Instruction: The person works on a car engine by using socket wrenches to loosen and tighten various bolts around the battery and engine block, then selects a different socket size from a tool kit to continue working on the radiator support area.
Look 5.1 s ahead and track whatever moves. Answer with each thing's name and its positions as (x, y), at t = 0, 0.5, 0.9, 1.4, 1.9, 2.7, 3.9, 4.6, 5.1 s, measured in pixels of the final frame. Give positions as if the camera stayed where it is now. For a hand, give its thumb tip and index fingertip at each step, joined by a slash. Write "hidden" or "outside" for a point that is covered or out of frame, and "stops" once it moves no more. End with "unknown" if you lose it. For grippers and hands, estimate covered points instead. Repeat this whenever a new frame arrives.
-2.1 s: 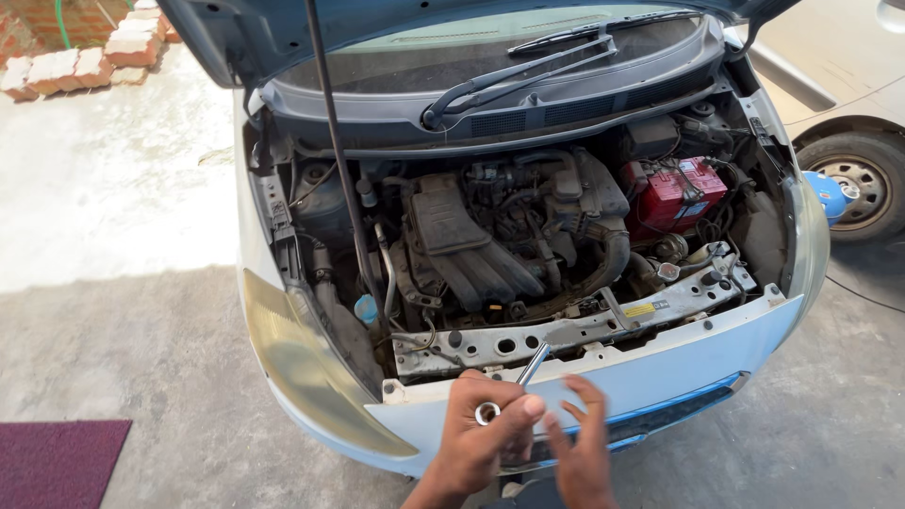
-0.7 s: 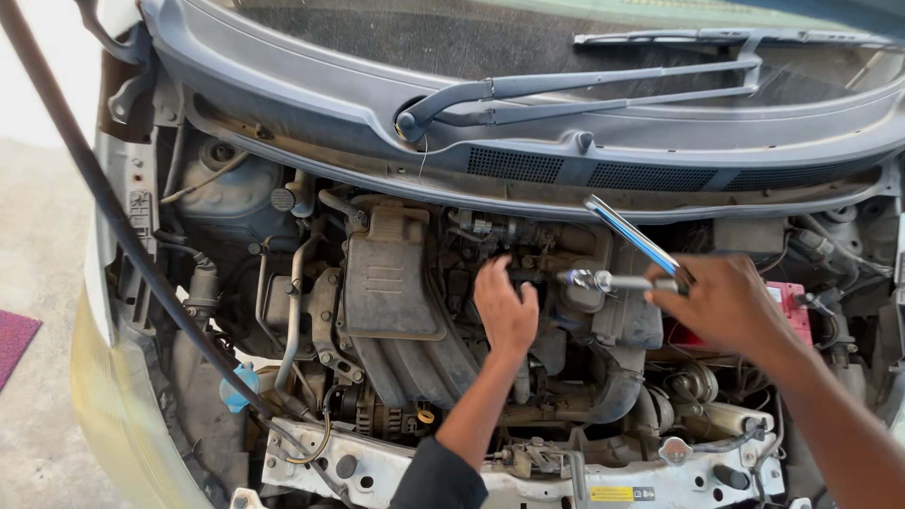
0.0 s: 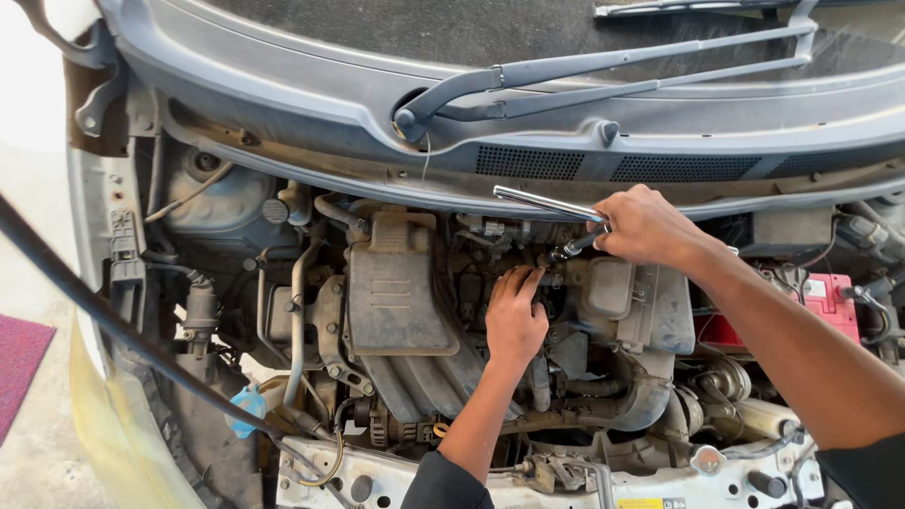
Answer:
chrome T-handle socket wrench: (591, 226) (581, 234) (576, 245) (565, 236) (586, 239) (677, 394) outside (904, 460) (892, 289)
small chrome socket: (552, 257) (547, 260) hidden hidden hidden hidden outside (762, 411) (829, 322)
left hand: (529, 304)/(538, 269) (529, 301)/(537, 267) (528, 302)/(534, 271) (527, 304)/(538, 267) (527, 304)/(537, 268) (631, 379)/(607, 395) outside (735, 432)/(754, 432) (732, 381)/(733, 376)
right hand: (599, 244)/(597, 229) (584, 250)/(584, 233) (595, 248)/(575, 244) (587, 243)/(576, 236) (613, 249)/(616, 247) (665, 422)/(667, 406) outside (901, 478)/(904, 450) (902, 308)/(895, 295)

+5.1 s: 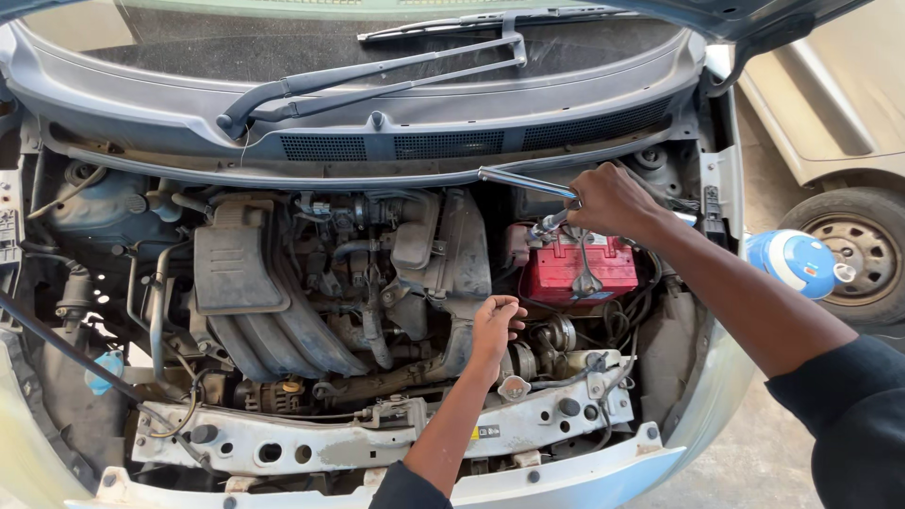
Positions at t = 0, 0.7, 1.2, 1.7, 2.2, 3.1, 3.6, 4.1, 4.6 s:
chrome T-handle socket wrench: (568, 201) (558, 194) (552, 184) (573, 186) (566, 185) (596, 196) (610, 187) (621, 214) (625, 232)
left hand: (512, 305)/(517, 303) (499, 323)/(504, 323) (524, 283)/(518, 274) (549, 249)/(547, 223) (555, 233)/(545, 213) (545, 246)/(543, 225) (540, 237)/(537, 213) (532, 241)/(538, 214) (540, 234)/(545, 209)
right hand: (575, 213)/(575, 206) (565, 210)/(575, 200) (558, 205)/(560, 202) (572, 205)/(576, 201) (566, 198)/(578, 189) (588, 206)/(593, 204) (609, 187)/(620, 182) (620, 210)/(634, 209) (619, 223)/(635, 230)

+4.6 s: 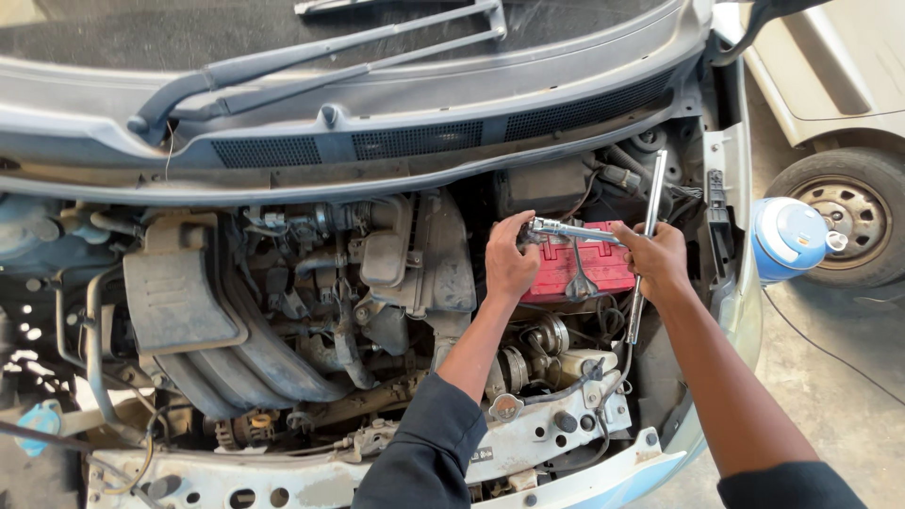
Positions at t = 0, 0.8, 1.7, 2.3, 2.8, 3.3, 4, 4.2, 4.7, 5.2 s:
chrome T-handle socket wrench: (622, 238) (622, 241) (623, 249) (613, 278) (620, 236) (625, 224) (629, 234) (627, 235) (632, 246) (626, 247)
left hand: (526, 244)/(530, 214) (551, 201)/(546, 208) (632, 299)/(628, 332) (603, 324)/(595, 358) (630, 292)/(630, 334) (577, 227)/(561, 223) (563, 198)/(551, 222) (564, 198)/(555, 218) (611, 214)/(593, 240) (610, 218)/(596, 240)
right hand: (614, 225)/(631, 231) (618, 229)/(637, 237) (656, 183)/(647, 197) (654, 225)/(646, 242) (607, 214)/(626, 196) (614, 203)/(632, 203) (600, 224)/(632, 205) (599, 223)/(633, 209) (611, 229)/(636, 219) (612, 230)/(638, 223)

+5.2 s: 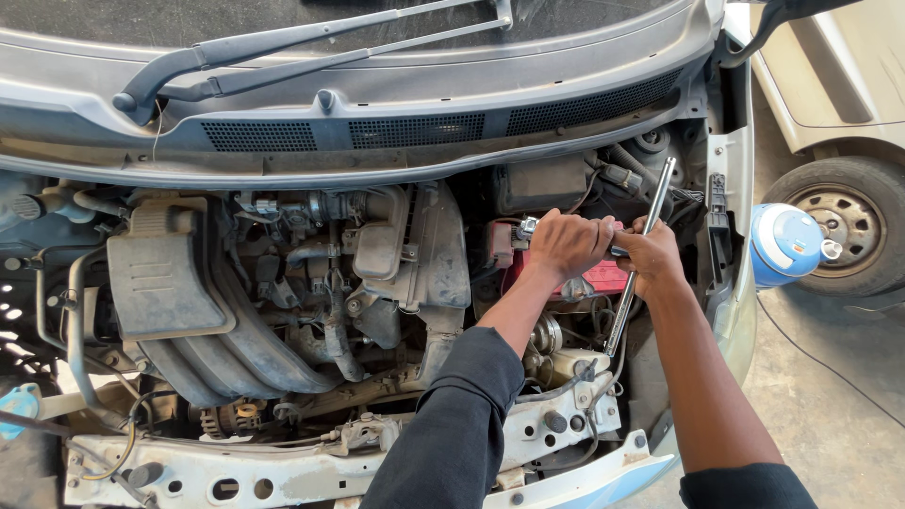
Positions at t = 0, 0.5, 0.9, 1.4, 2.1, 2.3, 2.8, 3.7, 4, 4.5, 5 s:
chrome T-handle socket wrench: (625, 250) (624, 254) (626, 257) (626, 255) (620, 251) (616, 255) (618, 261) (578, 211) (542, 200) (664, 396) outside
left hand: (610, 220)/(595, 241) (609, 223)/(590, 246) (610, 226)/(615, 232) (606, 223)/(599, 236) (559, 211)/(550, 225) (557, 212)/(548, 224) (556, 214)/(548, 225) (527, 192)/(553, 219) (535, 200)/(547, 207) (567, 397)/(537, 368) outside/(529, 495)
right hand: (611, 232)/(638, 226) (608, 233)/(637, 233) (608, 235)/(637, 238) (610, 235)/(634, 236) (606, 236)/(634, 237) (601, 236)/(630, 240) (605, 239)/(634, 250) (550, 214)/(566, 205) (513, 185)/(535, 179) (671, 374)/(664, 400) (639, 476)/(627, 496)

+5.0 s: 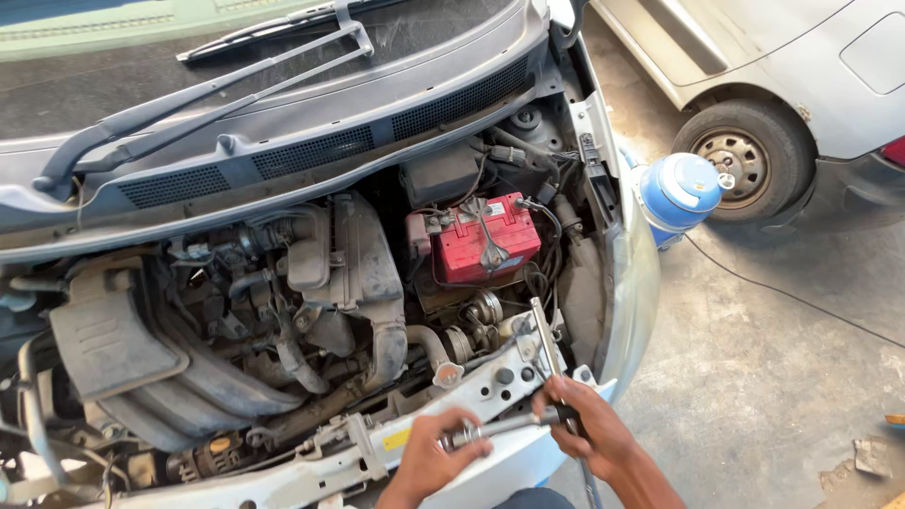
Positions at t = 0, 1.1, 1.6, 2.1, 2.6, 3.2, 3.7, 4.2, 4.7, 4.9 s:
chrome T-handle socket wrench: (544, 416) (673, 264) (659, 251) (671, 232) (646, 278) (618, 282) (600, 284) (558, 266) (543, 247) (542, 252)
left hand: (489, 447)/(476, 428) (608, 256)/(594, 245) (581, 255)/(570, 245) (614, 224)/(606, 207) (608, 213)/(601, 212) (602, 281)/(592, 309) (575, 274)/(561, 300) (550, 226)/(529, 243) (560, 206)/(533, 209) (553, 209)/(526, 216)
right hand: (557, 381)/(552, 401) (675, 258)/(680, 258) (653, 244)/(662, 245) (654, 231)/(662, 230) (639, 262)/(646, 268) (618, 276)/(618, 282) (630, 227)/(608, 197) (599, 245)/(590, 233) (566, 250)/(574, 243) (553, 240)/(565, 241)

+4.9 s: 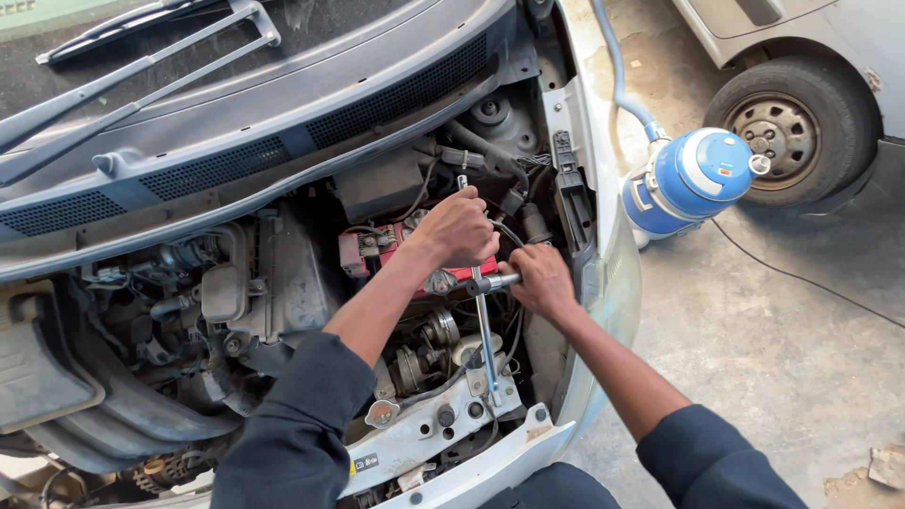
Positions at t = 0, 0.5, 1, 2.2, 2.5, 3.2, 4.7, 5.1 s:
chrome T-handle socket wrench: (484, 284) (500, 311) (406, 408) outside outside outside outside outside
small chrome socket: hidden hidden (525, 403) outside outside outside hidden outside
left hand: (494, 238)/(461, 244) (470, 277)/(461, 304) (380, 409)/(401, 443) outside outside outside outside outside
right hand: (504, 265)/(517, 267) (524, 279)/(551, 289) (493, 434)/(479, 408) outside outside outside outside outside

